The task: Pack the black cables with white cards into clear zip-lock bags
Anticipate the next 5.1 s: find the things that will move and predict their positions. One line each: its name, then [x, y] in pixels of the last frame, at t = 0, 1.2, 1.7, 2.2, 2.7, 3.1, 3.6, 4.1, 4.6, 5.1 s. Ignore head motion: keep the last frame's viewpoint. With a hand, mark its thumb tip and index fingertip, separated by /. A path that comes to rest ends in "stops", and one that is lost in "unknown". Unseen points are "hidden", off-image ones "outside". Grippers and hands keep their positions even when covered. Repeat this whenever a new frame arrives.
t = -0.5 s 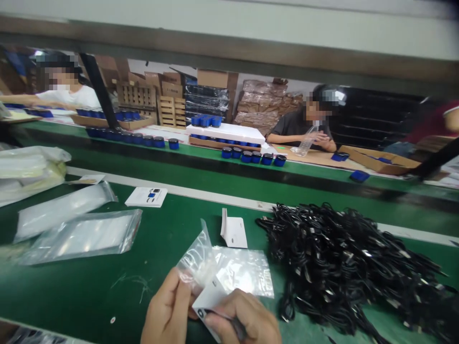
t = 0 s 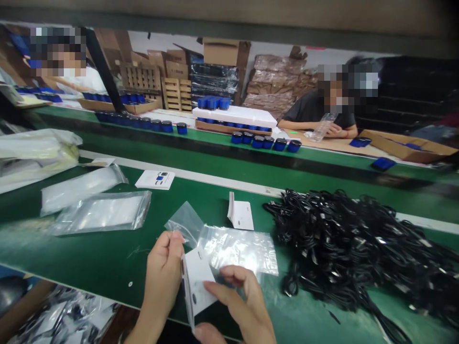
clear zip-lock bag: [184, 226] [210, 254] [195, 242] [205, 246] [208, 251] [193, 284] [200, 267] [198, 263] [204, 260] [209, 262]
white printed card: [199, 284] [200, 311] [200, 297] [226, 312] [218, 275] [190, 284] [200, 266] [198, 262] [203, 255] [207, 257]
coiled black cable: [290, 281] [290, 281] [290, 281] [290, 281] [290, 281] [290, 281] [288, 275] [231, 295] [218, 287] [211, 273]
left hand: [182, 232]/[180, 250] [203, 249]/[207, 259] [181, 254]/[189, 267] [198, 263]/[197, 287] [213, 282]/[213, 300] unknown
right hand: [202, 315]/[207, 286] [200, 312]/[209, 297] [204, 303]/[201, 319] [234, 309]/[223, 301] [229, 302]/[217, 310] [224, 289]/[218, 292] [291, 276]/[299, 293] [249, 317]/[234, 305] [234, 308]/[222, 292] [235, 293]/[225, 290]

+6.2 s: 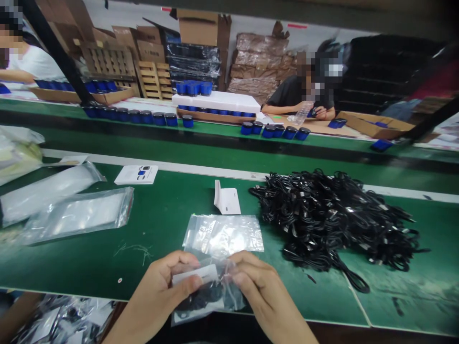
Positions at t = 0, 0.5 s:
clear zip-lock bag: [204, 290] [204, 316]
white printed card: [197, 290] [200, 318]
left hand: [207, 275]/[200, 271] [214, 330]/[213, 318]
right hand: [231, 275]/[223, 295] [219, 320]/[220, 334]

